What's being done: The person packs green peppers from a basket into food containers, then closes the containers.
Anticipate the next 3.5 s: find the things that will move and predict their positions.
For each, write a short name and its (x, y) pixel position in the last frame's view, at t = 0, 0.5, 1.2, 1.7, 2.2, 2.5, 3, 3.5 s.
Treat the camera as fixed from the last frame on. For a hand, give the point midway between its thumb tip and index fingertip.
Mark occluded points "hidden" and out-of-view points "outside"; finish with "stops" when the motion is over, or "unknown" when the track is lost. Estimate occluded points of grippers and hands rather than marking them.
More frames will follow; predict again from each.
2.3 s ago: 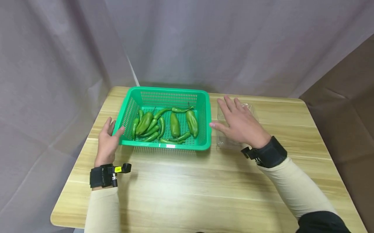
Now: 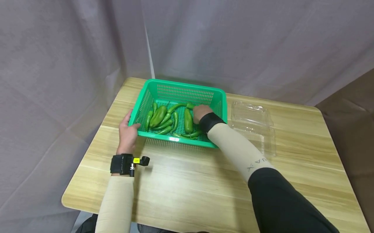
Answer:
large green pepper: (202, 127) (202, 126) (201, 126) (202, 127) (203, 124) (204, 121) (204, 118) (205, 115)
right hand: (204, 118) (203, 118) (204, 118) (204, 118) (206, 117) (205, 116) (204, 113) (204, 110)

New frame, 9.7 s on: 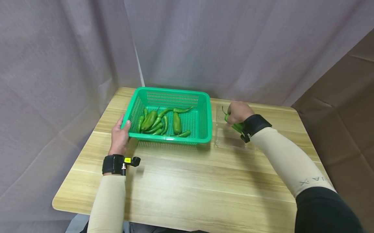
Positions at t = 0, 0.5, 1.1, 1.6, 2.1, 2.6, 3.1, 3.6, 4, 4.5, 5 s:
large green pepper: (236, 126) (237, 128) (236, 132) (236, 133) (236, 135) (235, 136) (234, 136) stops
right hand: (234, 122) (234, 125) (234, 129) (234, 130) stops

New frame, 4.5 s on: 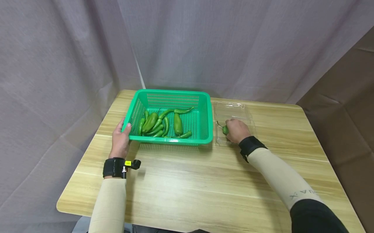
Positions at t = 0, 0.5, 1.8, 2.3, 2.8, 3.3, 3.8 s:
right hand: (235, 132) (236, 132) (232, 121) (224, 100) (200, 100) (196, 101) (187, 104)

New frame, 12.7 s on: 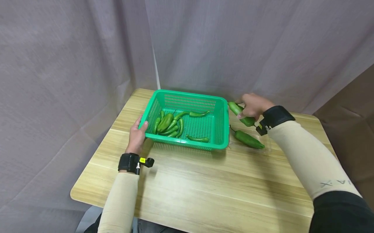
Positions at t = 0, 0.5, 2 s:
plump green pepper: (241, 114) (244, 118) (244, 124)
right hand: (242, 111) (245, 114) (245, 121)

